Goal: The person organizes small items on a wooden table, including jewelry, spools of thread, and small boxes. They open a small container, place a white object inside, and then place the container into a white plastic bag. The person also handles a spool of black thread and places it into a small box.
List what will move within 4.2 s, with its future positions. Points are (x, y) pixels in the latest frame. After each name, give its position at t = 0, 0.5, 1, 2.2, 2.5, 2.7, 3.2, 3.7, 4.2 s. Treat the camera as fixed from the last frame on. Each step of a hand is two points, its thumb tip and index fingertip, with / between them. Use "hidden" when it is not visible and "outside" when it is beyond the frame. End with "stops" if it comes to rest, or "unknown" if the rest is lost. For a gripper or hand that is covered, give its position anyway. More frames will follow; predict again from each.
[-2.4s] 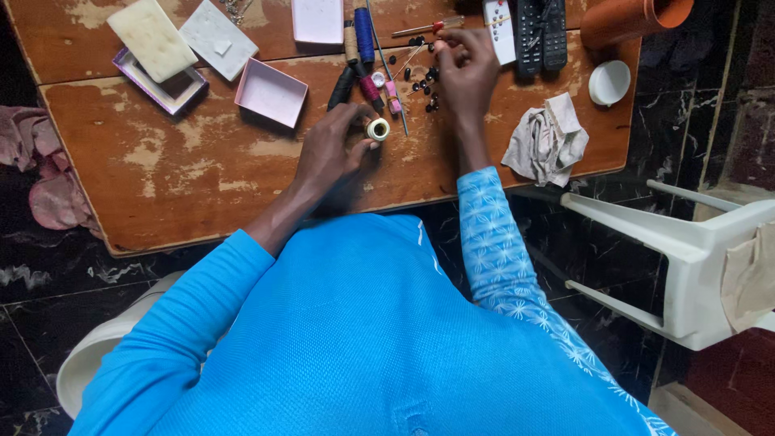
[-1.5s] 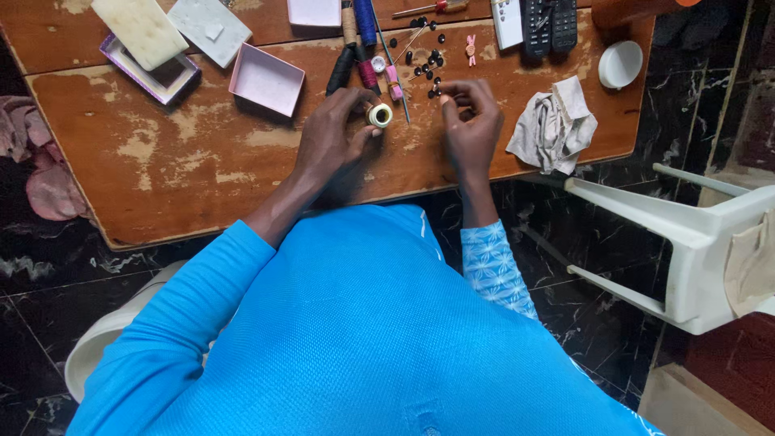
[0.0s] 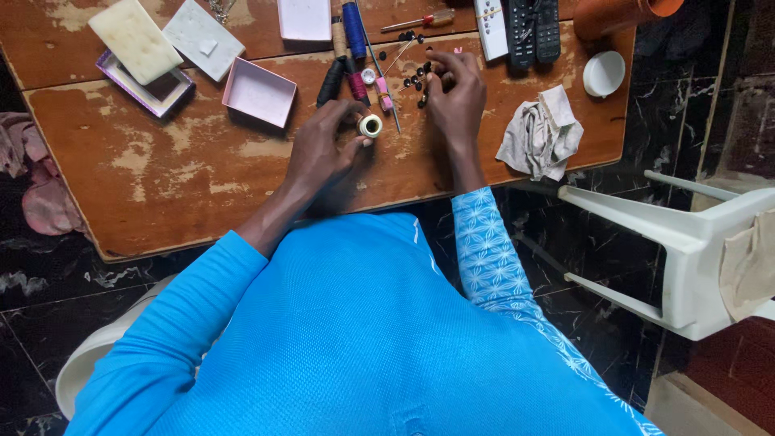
small white bottle with yellow label: (371, 126) (369, 128) (371, 128) (369, 131) (371, 129) (370, 129) (370, 130) (367, 130) (336, 143)
left hand: (370, 142)/(362, 110) (368, 143)/(360, 109) (368, 143)/(362, 112) (370, 147)/(363, 112) (371, 146)/(364, 114) (369, 145)/(364, 114) (368, 145)/(361, 112) (370, 143)/(360, 114) (326, 147)/(317, 116)
right hand: (430, 76)/(427, 63) (386, 121)/(388, 112) (425, 92)/(423, 86) (383, 134)/(375, 127) (407, 120)/(399, 116) (425, 106)/(427, 99) (396, 122)/(396, 116) (387, 124)/(387, 119) (395, 108)/(397, 107)

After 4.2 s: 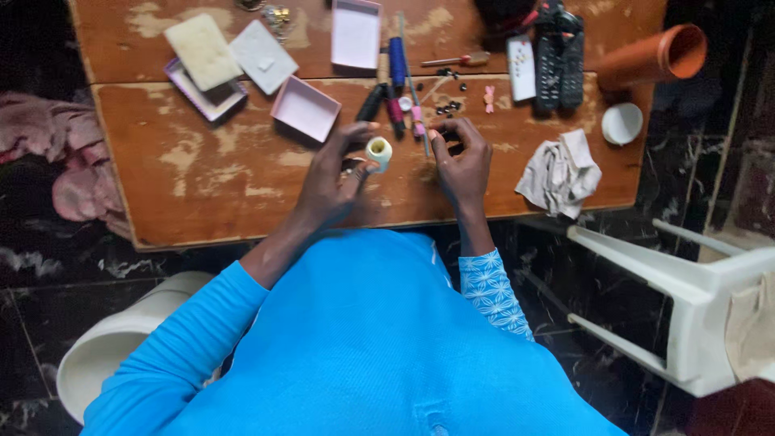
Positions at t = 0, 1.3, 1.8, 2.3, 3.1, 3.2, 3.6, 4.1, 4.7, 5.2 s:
small white bottle with yellow label: (378, 154) (324, 172) (327, 172) (330, 173) (341, 169) (340, 170) (343, 172) (339, 169) (340, 176) (346, 177)
cream bottle cap: hidden (433, 114) (430, 97) (469, 88) (403, 171) stops
small white bottle stopper: (404, 104) (404, 104) (404, 107) (449, 74) (362, 153) (363, 155) (367, 160) (361, 155) hidden hidden
left hand: (368, 157)/(365, 127) (338, 186)/(326, 161) (340, 186)/(328, 161) (344, 182)/(335, 160) (358, 179)/(354, 152) (358, 180)/(355, 152) (361, 186)/(357, 154) (355, 172)/(360, 149) (362, 182)/(352, 160) (366, 188)/(355, 163)
right hand: (432, 130)/(434, 129) (418, 102)/(415, 98) (406, 96)/(409, 88) (446, 72)/(453, 74) (364, 166)/(366, 155) (364, 169)/(365, 156) (366, 170)/(371, 167) (365, 166)/(363, 161) (364, 174)/(361, 160) (366, 182)/(366, 166)

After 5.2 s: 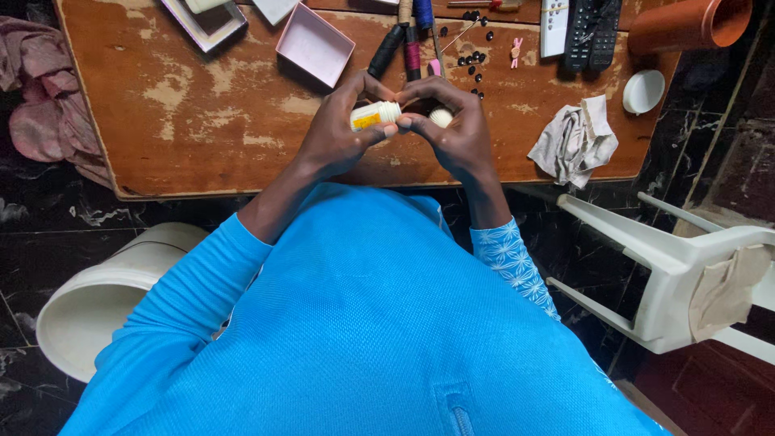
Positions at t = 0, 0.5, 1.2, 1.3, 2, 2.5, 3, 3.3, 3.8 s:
small white bottle with yellow label: (374, 116) (376, 119) (379, 121) (387, 116) (400, 111) (400, 114) (418, 118) (510, 134) (677, 249)
cream bottle cap: (441, 117) (441, 122) (443, 130) (458, 122) (441, 91) (418, 108) (436, 115) (519, 136) (682, 246)
left hand: (397, 130)/(385, 101) (401, 134)/(388, 110) (401, 119)/(396, 110) (402, 107)/(401, 102) (405, 99)/(410, 89) (413, 127)/(408, 98) (432, 141)/(430, 94) (525, 155)/(524, 133) (685, 258)/(679, 242)
right hand: (400, 122)/(400, 104) (398, 129)/(403, 110) (414, 123)/(416, 110) (444, 100)/(441, 89) (439, 111)/(450, 54) (423, 120)/(424, 86) (434, 110)/(445, 110) (581, 138)/(553, 129) (618, 253)/(606, 252)

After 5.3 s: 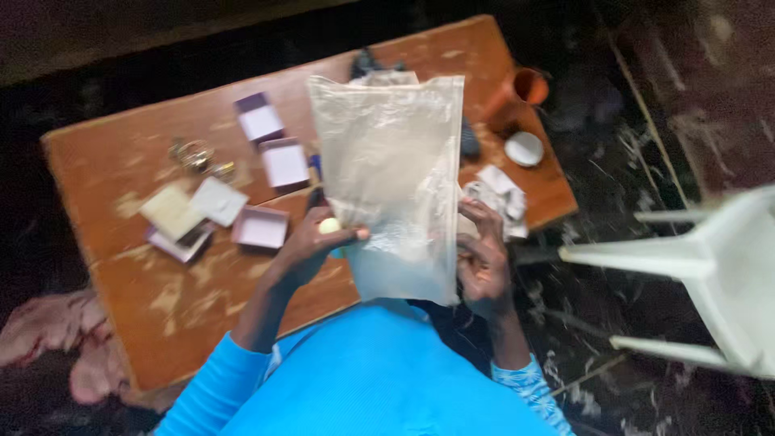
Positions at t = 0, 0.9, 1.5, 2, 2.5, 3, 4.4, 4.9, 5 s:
small white bottle with yellow label: (331, 233) (380, 258) (491, 359) (471, 296) (439, 288) (418, 303) (417, 298) hidden hidden
cream bottle cap: (329, 226) (383, 255) (506, 367) (480, 295) (462, 291) (435, 304) (437, 302) (438, 311) (438, 310)
white plastic zip bag: (390, 188) (546, 241) (593, 269) (484, 262) (453, 250) (441, 257) (431, 255) stops
left hand: (364, 235)/(368, 226) (410, 267)/(406, 260) (509, 404)/(533, 383) (466, 317)/(471, 292) (421, 297)/(422, 275) (402, 305)/(400, 299) (402, 298)/(413, 293) (409, 306)/(408, 304) (410, 307)/(407, 305)
right hand: (458, 260)/(442, 240) (569, 286)/(591, 280) (604, 328)/(604, 313) (489, 286)/(478, 276) (449, 300)/(455, 279) (427, 314)/(424, 290) (424, 310)/(426, 293) (423, 309)/(434, 300) (423, 312)/(435, 303)

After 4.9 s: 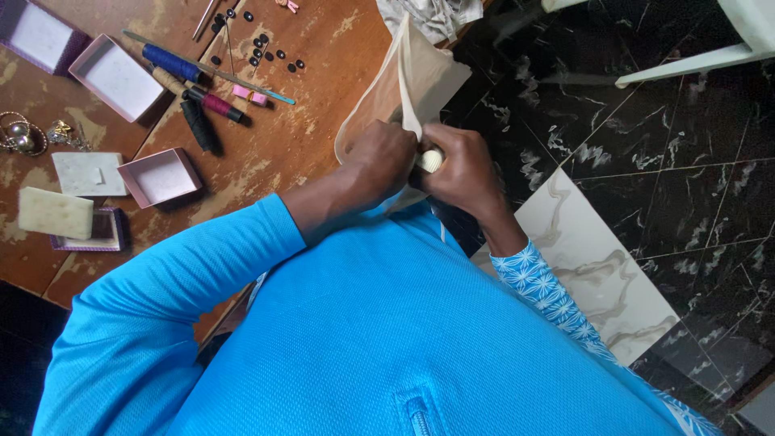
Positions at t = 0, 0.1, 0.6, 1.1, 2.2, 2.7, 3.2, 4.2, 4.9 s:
cream bottle cap: (431, 160) (431, 159) hidden hidden hidden hidden hidden hidden outside
white plastic zip bag: (406, 97) (407, 96) (411, 94) (454, 105) (211, 175) outside outside outside (70, 217)
small pink box tray: (159, 177) (159, 177) (159, 177) (159, 177) (159, 177) (159, 177) (52, 154) hidden outside
white jewelry insert card: (90, 173) (90, 173) (90, 173) (90, 173) (90, 173) (90, 173) (90, 173) (65, 53) (80, 57)
bunch of metal jewelry: (30, 134) (30, 134) (30, 134) (30, 134) (30, 134) (30, 134) (30, 134) (30, 134) outside
left hand: (401, 161)/(400, 159) (403, 161)/(398, 160) (399, 168)/(394, 134) (421, 131)/(406, 86) (170, 189)/(209, 160) unknown
right hand: (413, 163)/(423, 149) (415, 166)/(426, 151) (419, 161)/(426, 121) (483, 139)/(473, 123) (394, 87)/(421, 28) outside (26, 188)/outside (91, 124)/(60, 114) outside

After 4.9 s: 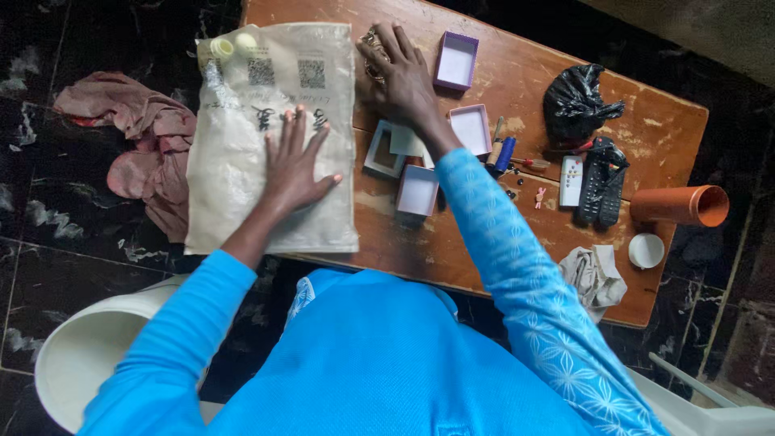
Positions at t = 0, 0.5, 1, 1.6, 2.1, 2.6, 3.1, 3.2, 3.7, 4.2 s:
white plastic zip bag: (276, 139) (288, 109) (291, 114) (297, 140) stops
small pink box tray: (418, 190) (418, 190) (418, 190) (451, 246) (463, 258) stops
maroon thread spool: (453, 206) (453, 206) (453, 206) (453, 206) (453, 206) (477, 218) (477, 221) (477, 221) (484, 226) (430, 251)
white jewelry insert card: (430, 139) (435, 150) (440, 139) (459, 167) stops
purple box with white lining: (457, 61) (465, 53) (480, 86) (480, 86) hidden hidden hidden hidden hidden hidden
bunch of metal jewelry: (373, 58) (423, 59) (442, 127) (442, 127) (442, 127) (442, 127) (442, 127) (442, 127) (442, 127) hidden
left hand: (342, 174)/(324, 122) (353, 162)/(352, 105) (366, 168)/(367, 126) (419, 222)/(425, 207) (430, 245)/(427, 236) (420, 245)/(411, 237) (421, 242)/(412, 236) (421, 242)/(410, 235) (421, 243)/(412, 236) (429, 246)/(424, 235)
right hand: (374, 86)/(365, 50) (414, 98)/(420, 68) (398, 188)/(404, 161) (457, 233)/(458, 228) (475, 253)/(476, 246) (478, 235)/(486, 238) (477, 238)/(487, 239) (478, 236)/(487, 238) (482, 244)/(487, 240) (448, 258)/(453, 260)

